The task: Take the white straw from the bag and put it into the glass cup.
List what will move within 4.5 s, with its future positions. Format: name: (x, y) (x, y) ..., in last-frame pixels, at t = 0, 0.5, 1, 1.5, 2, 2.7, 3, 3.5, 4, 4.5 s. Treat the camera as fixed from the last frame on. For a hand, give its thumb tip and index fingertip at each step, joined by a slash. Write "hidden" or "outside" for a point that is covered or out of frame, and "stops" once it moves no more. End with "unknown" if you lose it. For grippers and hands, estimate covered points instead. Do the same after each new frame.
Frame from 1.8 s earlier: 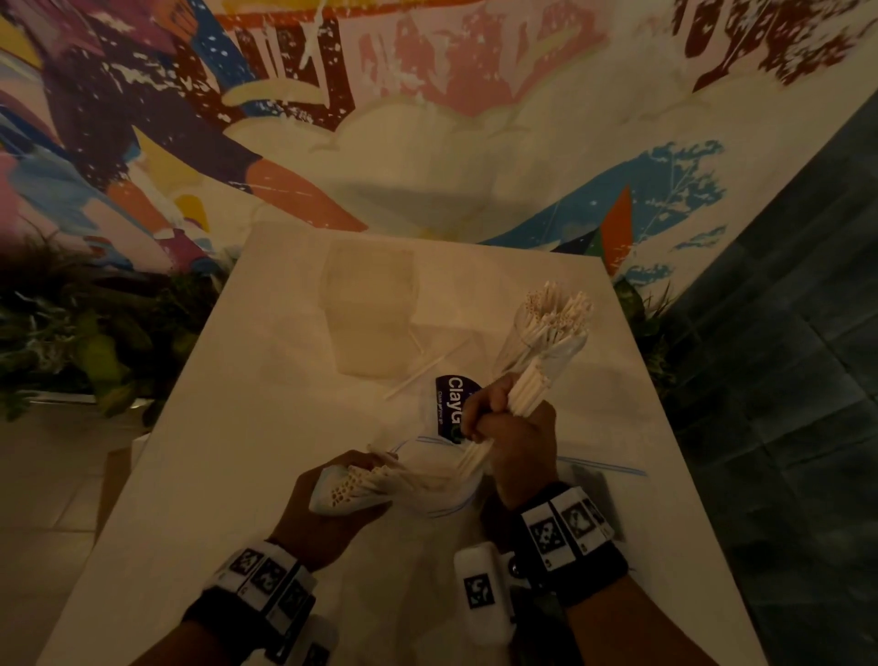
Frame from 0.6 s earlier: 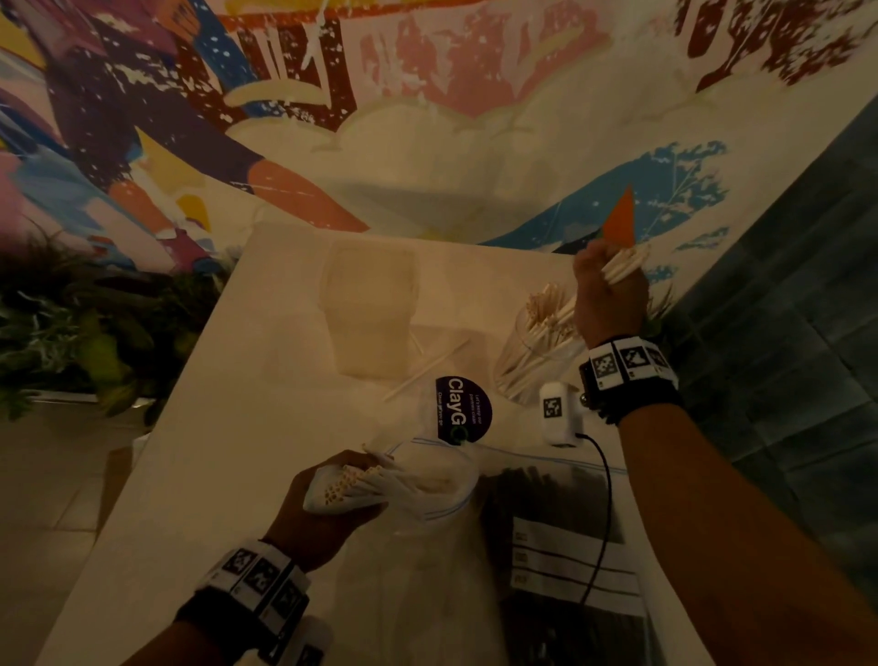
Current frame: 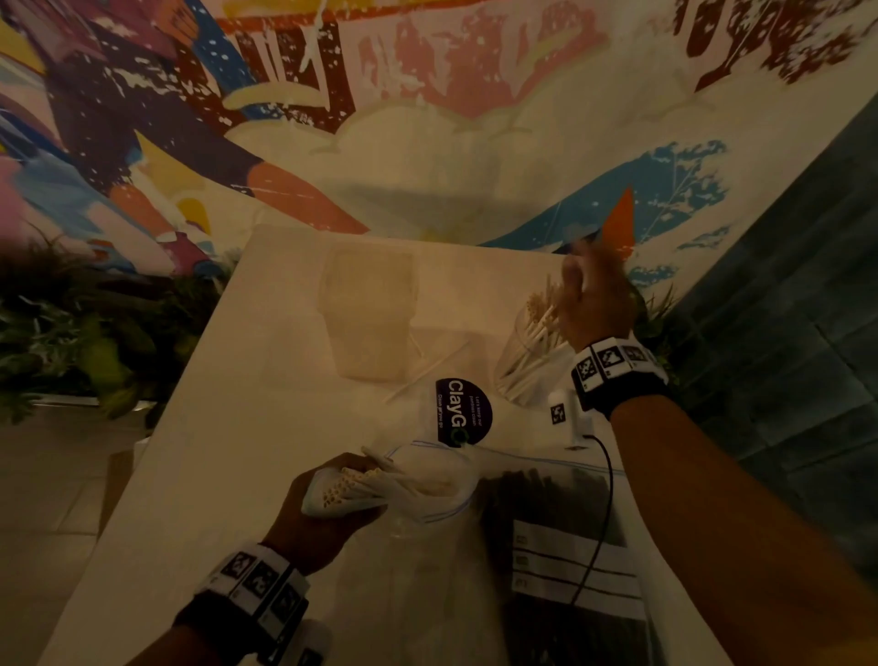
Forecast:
clear zip bag: (416, 500) (417, 499) (392, 504) (384, 511) (381, 508) (411, 501) (408, 505) (409, 504) (419, 503) (419, 502)
bunch of white straws: hidden hidden hidden hidden (406, 472) (470, 438) (467, 458) (459, 463) (516, 416) (646, 245)
left hand: (386, 504)/(385, 473) (387, 499)/(388, 471) (392, 507)/(386, 475) (394, 504)/(387, 478) (396, 508)/(382, 472) (390, 500)/(384, 476) (391, 498)/(380, 442) (398, 504)/(402, 474) (388, 498)/(399, 471) (387, 502)/(393, 475)
right hand: (570, 254)/(576, 241) (541, 298)/(549, 275) (396, 483)/(385, 414) (384, 487)/(376, 430) (378, 478)/(382, 467) (447, 452)/(451, 447) (446, 464)/(444, 469) (438, 460)/(429, 476) (484, 417)/(506, 416) (615, 226)/(651, 210)

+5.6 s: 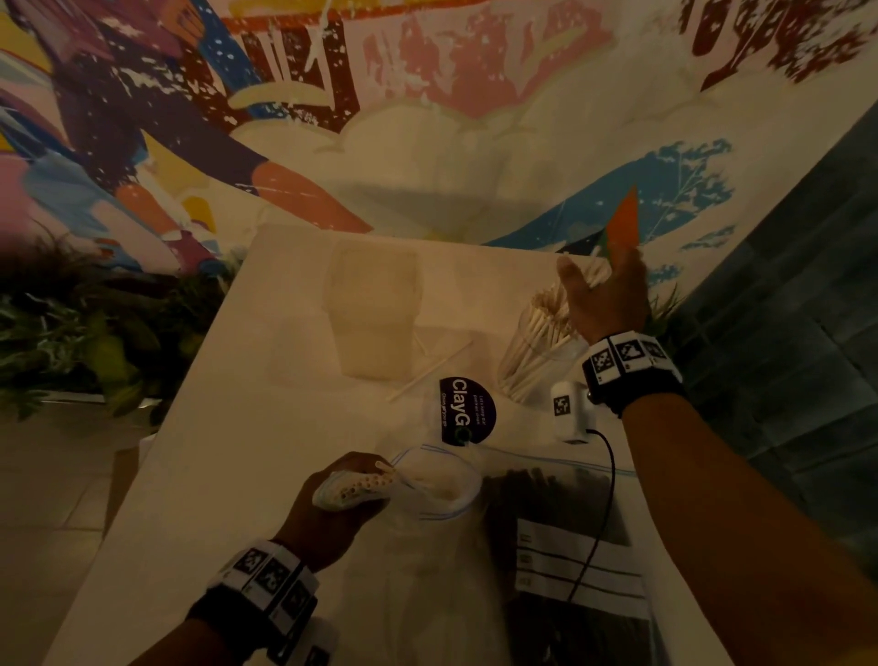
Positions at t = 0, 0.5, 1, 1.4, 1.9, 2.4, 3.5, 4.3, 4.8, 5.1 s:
clear zip bag: (421, 497) (420, 497) (404, 499) (388, 514) (417, 496) (409, 498) (422, 499) stops
bunch of white straws: hidden hidden hidden (394, 472) (472, 437) (470, 443) (540, 363) (608, 286) (573, 291) hidden
left hand: (388, 491)/(391, 471) (387, 490)/(389, 472) (387, 492)/(391, 475) (387, 494)/(385, 482) (395, 487)/(382, 464) (409, 495)/(389, 478) (400, 494)/(395, 480) stops
right hand: (567, 256)/(613, 243) (523, 286)/(542, 270) (413, 492)/(379, 415) (376, 486)/(368, 462) (441, 440)/(440, 444) (443, 456)/(448, 456) (504, 371)/(525, 367) (587, 259)/(602, 265) (583, 234)/(639, 203) (534, 285)/(559, 274)

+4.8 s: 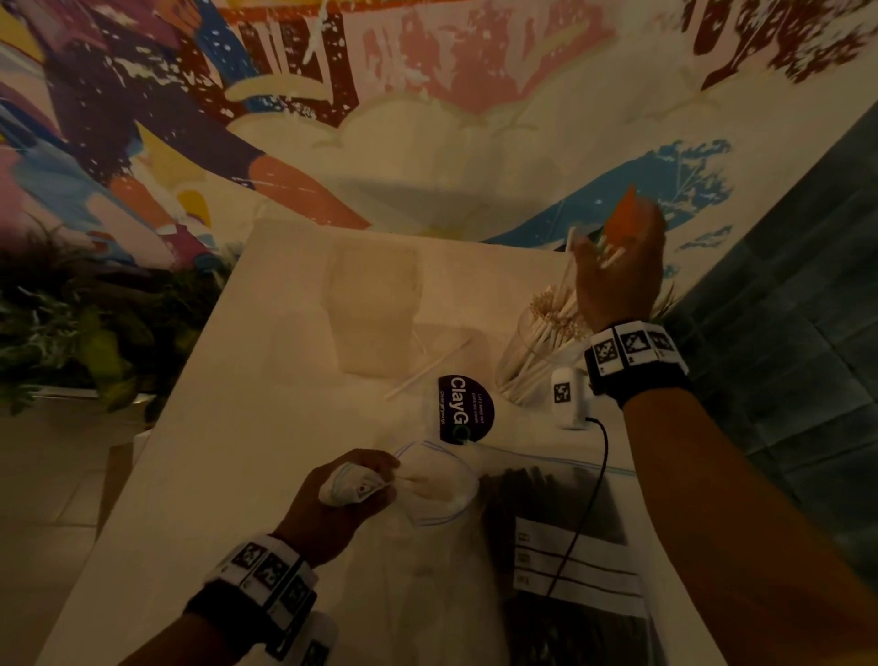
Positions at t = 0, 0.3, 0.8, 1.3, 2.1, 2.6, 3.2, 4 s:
clear zip bag: (421, 497) (421, 497) (421, 495) (396, 482) (372, 500) (382, 489) (401, 489) (408, 499)
bunch of white straws: hidden hidden hidden hidden (377, 469) (424, 454) (472, 434) (528, 376)
left hand: (398, 493)/(393, 477) (396, 491)/(392, 478) (398, 488)/(394, 471) (388, 511)/(369, 426) (359, 489)/(373, 442) (363, 485)/(374, 453) (360, 486)/(378, 462) (377, 483)/(382, 470)
right hand: (585, 233)/(641, 203) (534, 285)/(559, 274) (524, 307)/(532, 287) (421, 431)/(418, 420) (366, 478)/(371, 448) (402, 452)/(400, 459) (441, 448)/(451, 450) (487, 383)/(510, 375)

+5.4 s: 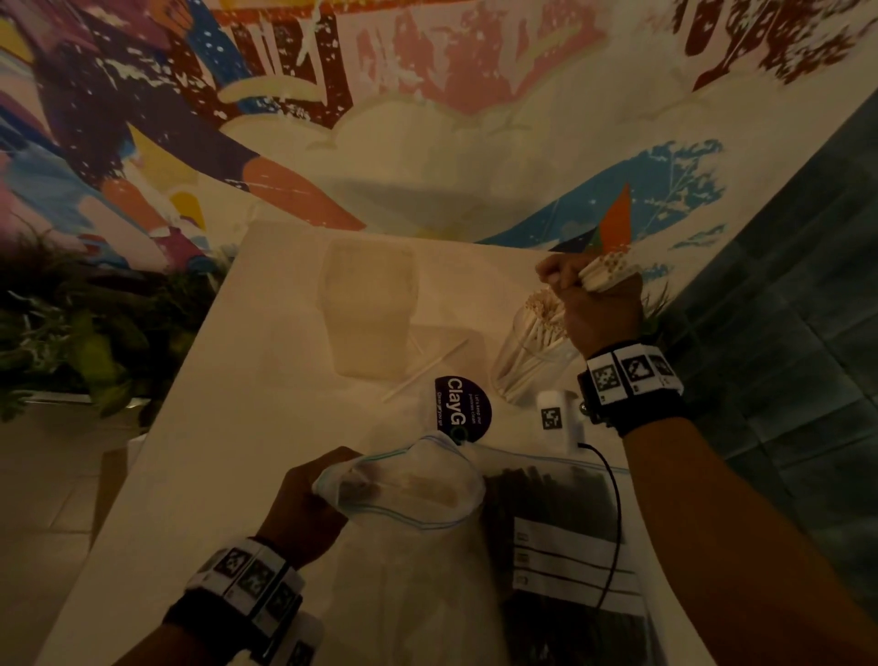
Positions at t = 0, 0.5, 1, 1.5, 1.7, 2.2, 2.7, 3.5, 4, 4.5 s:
bunch of white straws: (590, 282) (625, 265) (582, 281) (580, 296) (571, 308) hidden hidden hidden hidden hidden
single white straw: hidden hidden (617, 236) (623, 233) (607, 242) (577, 303) (623, 227) (579, 279) hidden hidden
left hand: (375, 482)/(381, 471) (370, 480)/(382, 467) (374, 483)/(382, 468) (368, 477)/(376, 471) (370, 480)/(377, 471) (370, 480)/(378, 469) (372, 479)/(382, 470) (374, 476)/(379, 465) (382, 474)/(382, 462) (380, 507)/(376, 431)
right hand: (550, 276)/(557, 282) (587, 257)/(613, 253) (553, 278)/(556, 285) (565, 265)/(585, 288) (553, 267)/(579, 286) (579, 246)/(607, 232) (572, 259)/(574, 282) (587, 242)/(582, 260) (535, 274)/(564, 240) (524, 308)/(558, 283)

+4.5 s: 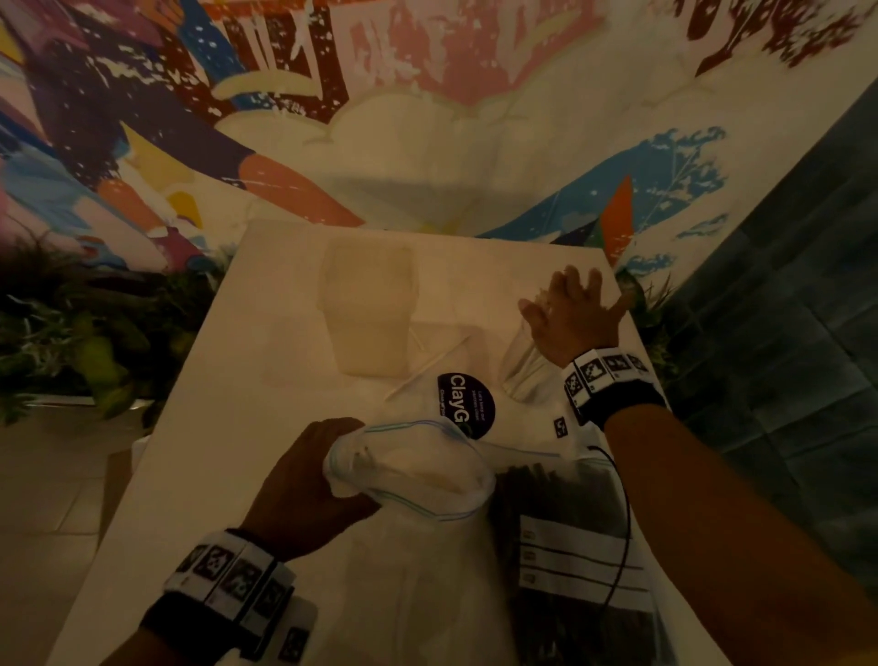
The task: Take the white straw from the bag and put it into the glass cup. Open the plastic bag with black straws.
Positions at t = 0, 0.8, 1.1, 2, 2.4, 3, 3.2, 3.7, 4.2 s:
clear zip bag: (414, 494) (367, 495) (374, 495) (398, 494) (400, 495) (367, 469) (368, 489) (343, 482) (343, 538)
bunch of white straws: hidden (383, 469) (404, 459) (448, 441) (496, 410) (517, 477) (491, 493) (520, 523) (501, 512)
left hand: (384, 509)/(379, 432) (348, 469)/(372, 463) (349, 468)/(371, 462) (370, 457)/(360, 452) (371, 517)/(370, 496) (259, 456)/(240, 428) (286, 473)/(274, 524) (252, 552)/(261, 504) (216, 592)/(228, 540)
right hand: (527, 303)/(560, 277) (356, 476)/(355, 446) (371, 464)/(376, 467) (418, 430)/(412, 438) (469, 390)/(465, 404) (464, 452)/(481, 471) (445, 477)/(458, 492) (485, 474)/(467, 505) (450, 472)/(458, 498)

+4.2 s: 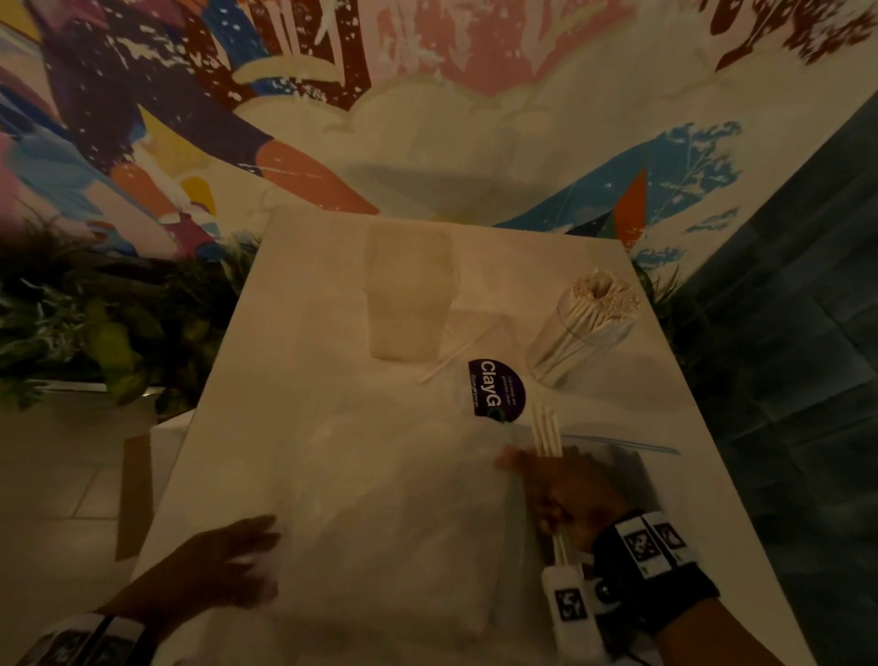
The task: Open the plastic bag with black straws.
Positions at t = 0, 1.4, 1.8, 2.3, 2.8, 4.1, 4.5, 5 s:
clear zip bag: (391, 515) (411, 388) (411, 388) (411, 388) (411, 388) hidden hidden hidden
bunch of white straws: (554, 488) (726, 213) (694, 249) (643, 259) hidden hidden hidden hidden
single white straw: (460, 354) (460, 354) (460, 354) (460, 354) (460, 354) (484, 341) (475, 280) (482, 284)
single white straw: (450, 322) (450, 322) (450, 322) (450, 322) (450, 322) (450, 322) (450, 322) (467, 302)
left hand: (277, 564)/(282, 516) (617, 335)/(571, 260) (629, 337)/(585, 273) (629, 335)/(587, 276) (628, 332)/(595, 284) (491, 354)/(472, 334) (497, 323)/(487, 315) (485, 313)/(476, 310)
right hand: (505, 449)/(507, 476) (741, 166)/(709, 198) (692, 203)/(676, 233) (621, 233)/(701, 188) (599, 235)/(635, 184) (587, 285)/(587, 277) stops

